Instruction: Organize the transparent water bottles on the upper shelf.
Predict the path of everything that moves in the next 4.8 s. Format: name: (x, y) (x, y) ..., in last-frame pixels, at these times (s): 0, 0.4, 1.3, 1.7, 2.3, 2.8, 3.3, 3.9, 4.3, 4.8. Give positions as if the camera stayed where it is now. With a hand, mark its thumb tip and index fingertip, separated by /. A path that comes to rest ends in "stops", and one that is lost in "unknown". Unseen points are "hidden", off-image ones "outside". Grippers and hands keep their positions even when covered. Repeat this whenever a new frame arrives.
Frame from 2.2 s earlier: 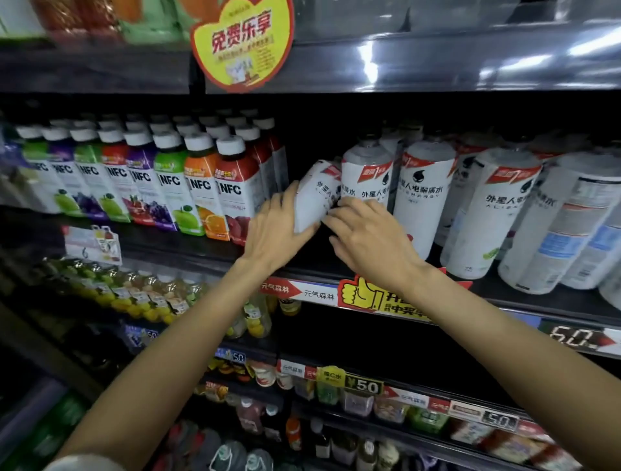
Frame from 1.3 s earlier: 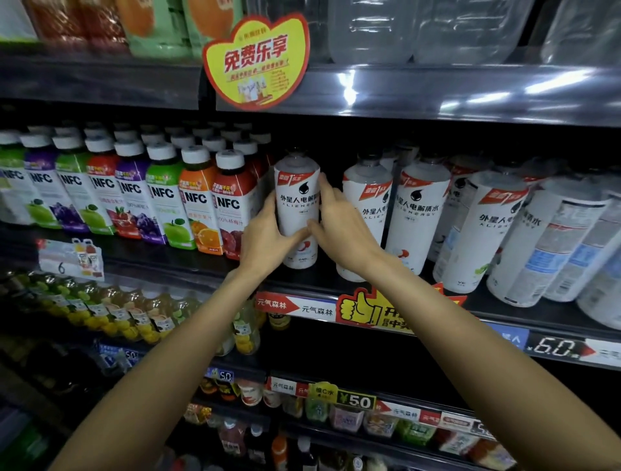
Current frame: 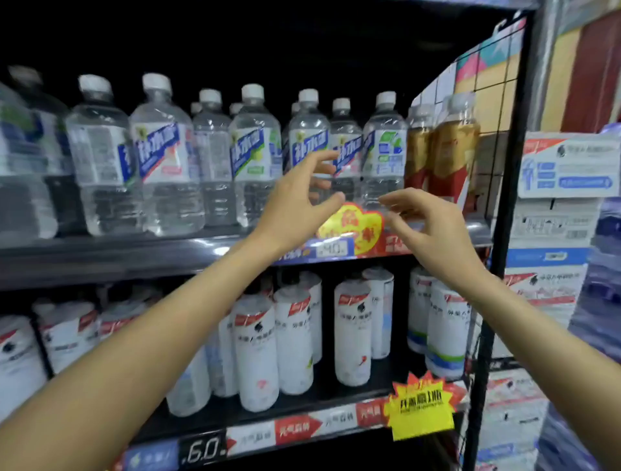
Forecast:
gold energy drink bottle: (453, 155) (460, 156) (466, 154) (467, 156) (467, 157) (467, 159) (468, 158) (465, 162) (465, 162) hidden
left hand: (348, 193)/(342, 157) (415, 155)/(404, 113) (456, 132)/(416, 134) (459, 116)/(416, 115) (469, 112)/(425, 136) (470, 122)/(433, 136) (461, 140)/(427, 140) (330, 147)/(314, 108) (227, 144)/(230, 122) (141, 181)/(68, 111)
right hand: (385, 211)/(379, 199) (442, 168)/(459, 128) (455, 158)/(471, 112) (464, 141)/(485, 103) (457, 153)/(481, 92) (458, 160)/(486, 100) (470, 157)/(484, 116) (371, 160)/(382, 122) (274, 150)/(271, 128) (137, 169)/(137, 110)

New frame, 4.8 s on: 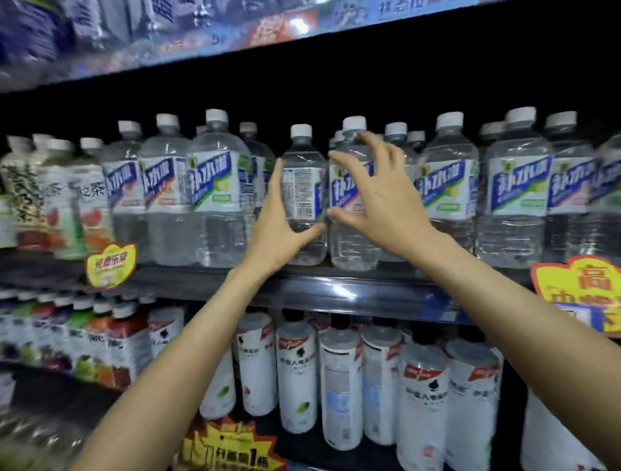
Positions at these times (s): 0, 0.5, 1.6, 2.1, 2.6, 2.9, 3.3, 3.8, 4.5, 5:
clear lime water bottle: (303, 194) (273, 196) (263, 193) (263, 193) (271, 193) (276, 195) (273, 198) stops
clear peach water bottle: (354, 194) (361, 195) (398, 191) stops
clear peach water bottle: hidden (328, 198) (338, 189) (323, 196) (316, 196) (317, 196) (315, 197) (316, 195) (300, 195) (292, 192)
left hand: (330, 217)/(282, 157) (302, 226)/(255, 165) (290, 216)/(265, 166) (292, 217)/(264, 166) (298, 207)/(264, 149) (291, 197)/(263, 148) (291, 206)/(270, 154) (300, 223)/(274, 161) (297, 221)/(276, 158) (280, 209)/(267, 161)
right hand: (329, 207)/(336, 152) (328, 199)/(342, 143) (322, 207)/(331, 157) (307, 187)/(319, 144) (309, 190)/(313, 146) (311, 184)/(312, 146) (311, 167)/(339, 152) (308, 190)/(319, 144) (299, 183)/(308, 143) (311, 166)/(292, 179)

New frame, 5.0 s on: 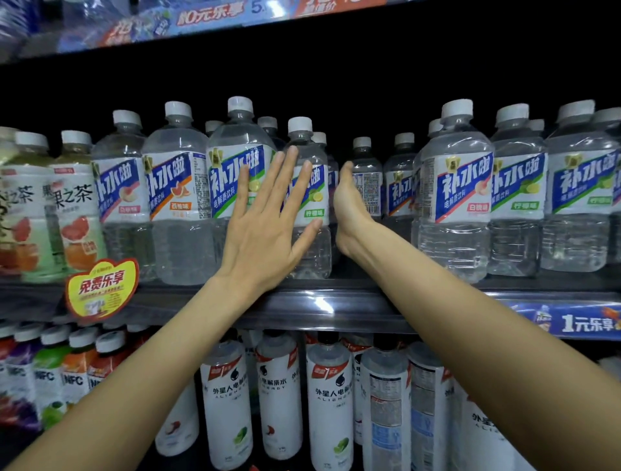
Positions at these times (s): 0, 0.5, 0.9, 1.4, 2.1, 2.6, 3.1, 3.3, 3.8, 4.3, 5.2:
clear peach water bottle: (455, 190) (455, 190) (455, 190) (478, 192) (477, 188) (477, 188) (477, 188) (477, 188) (477, 188) (477, 188) (378, 195)
left hand: (320, 213)/(305, 158) (319, 213)/(305, 162) (429, 218)/(405, 153) (487, 223)/(448, 147) (333, 214)/(325, 172) (332, 212)/(322, 170) (332, 210)/(324, 170) (331, 211)/(323, 170) (331, 211)/(324, 171) (354, 209)/(346, 165) (387, 239)/(348, 165)
right hand: (344, 165)/(315, 181) (318, 164)/(316, 170) (477, 202)/(496, 164) (472, 206)/(498, 138) (344, 187)/(348, 154) (342, 196)/(358, 139) (336, 207)/(358, 141) (339, 206)/(365, 145) (367, 189)/(379, 137) (403, 198)/(399, 143) (383, 215)/(400, 178)

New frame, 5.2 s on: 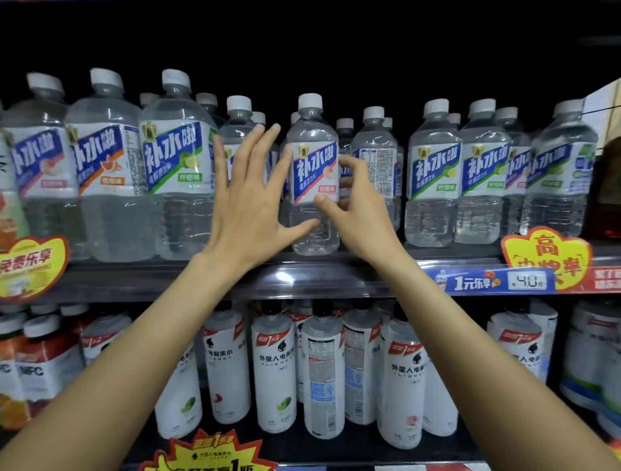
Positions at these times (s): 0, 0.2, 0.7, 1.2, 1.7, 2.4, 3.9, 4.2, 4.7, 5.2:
clear peach water bottle: (312, 175) (297, 175) stops
clear grapefruit water bottle: (375, 175) (375, 175) (373, 176) (355, 174) (343, 174) stops
clear lime water bottle: (433, 174) (433, 174) (433, 174) (433, 174) (433, 174) (436, 174) (362, 175) (361, 172) hidden hidden
clear peach water bottle: (344, 173) (344, 173) (344, 173) (344, 173) (344, 173) (344, 173) (344, 173) (344, 173) (382, 176) (393, 175)
left hand: (320, 215)/(285, 146) (302, 212)/(274, 145) (347, 202)/(318, 131) (336, 198)/(313, 129) (380, 204)/(343, 123) (379, 199)/(350, 126) stops
right hand: (317, 194)/(333, 160) (299, 194)/(318, 161) (353, 177)/(374, 135) (340, 174)/(373, 125) (348, 172)/(362, 126) (417, 160)/(465, 112) (373, 161)/(367, 163) (367, 157)/(345, 169) (376, 177)/(403, 129) (381, 173)/(413, 141)

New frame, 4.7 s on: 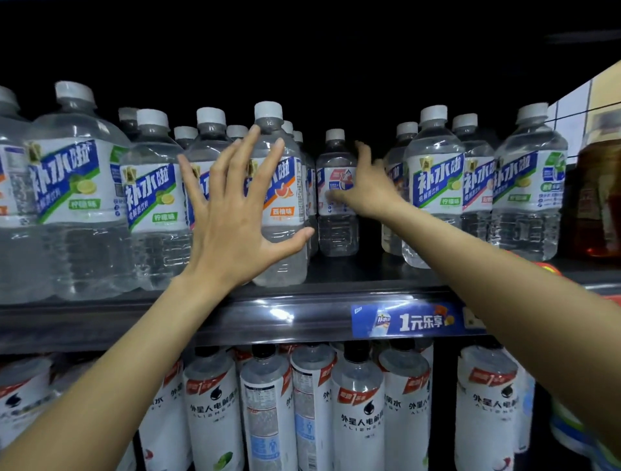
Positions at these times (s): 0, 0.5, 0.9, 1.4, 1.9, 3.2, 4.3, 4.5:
clear lime water bottle: (434, 186) (434, 186) (434, 186) (434, 186) (439, 186) (350, 183) (363, 175) (363, 175)
left hand: (311, 223)/(275, 140) (312, 221)/(275, 140) (320, 225)/(277, 138) (373, 218)/(336, 130) (369, 201)/(326, 128) (369, 202)/(331, 130) (435, 177)/(399, 130) (442, 171)/(404, 122)
right hand: (326, 194)/(356, 141) (325, 191)/(363, 153) (344, 180)/(353, 149) (355, 187)/(362, 145) (422, 199)/(457, 168) (344, 170)/(347, 139) (443, 171)/(497, 154) (450, 163)/(500, 159)

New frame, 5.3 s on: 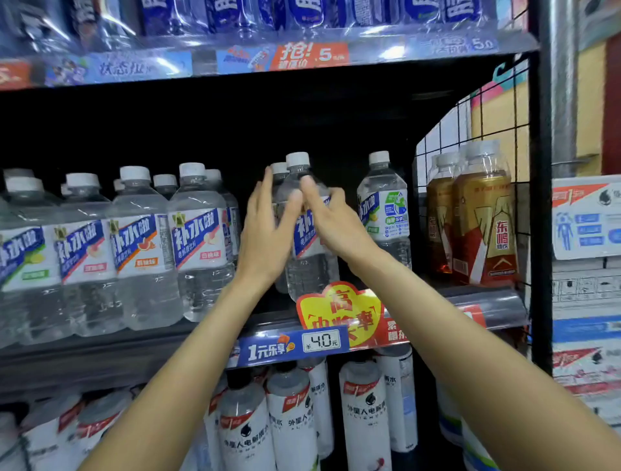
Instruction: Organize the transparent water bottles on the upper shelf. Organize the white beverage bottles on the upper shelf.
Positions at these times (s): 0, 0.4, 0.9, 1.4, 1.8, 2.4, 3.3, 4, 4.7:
clear peach water bottle: (306, 228) (306, 227) (257, 234) (248, 233) (248, 233) (248, 233) (248, 233) hidden hidden
clear lime water bottle: (383, 216) (383, 216) (383, 216) (383, 216) (382, 217) (322, 221) (302, 224) hidden hidden
white lychee drink bottle: (365, 416) (365, 416) (365, 416) (365, 416) (365, 416) (365, 416) (365, 416) (365, 416) (417, 415)
left hand: (297, 191)/(265, 161) (334, 254)/(296, 173) (270, 254)/(239, 180) (317, 222)/(319, 189) (392, 220)/(362, 162) (318, 207)/(306, 167) (291, 224)/(277, 183) (376, 438)/(327, 381) (368, 388)/(357, 362)
right hand: (301, 181)/(320, 189) (328, 189)/(294, 209) (281, 196)/(250, 214) (331, 206)/(323, 188) (381, 225)/(397, 183) (323, 223)/(322, 197) (299, 244)/(314, 205) outside/(416, 419) (401, 439)/(439, 388)

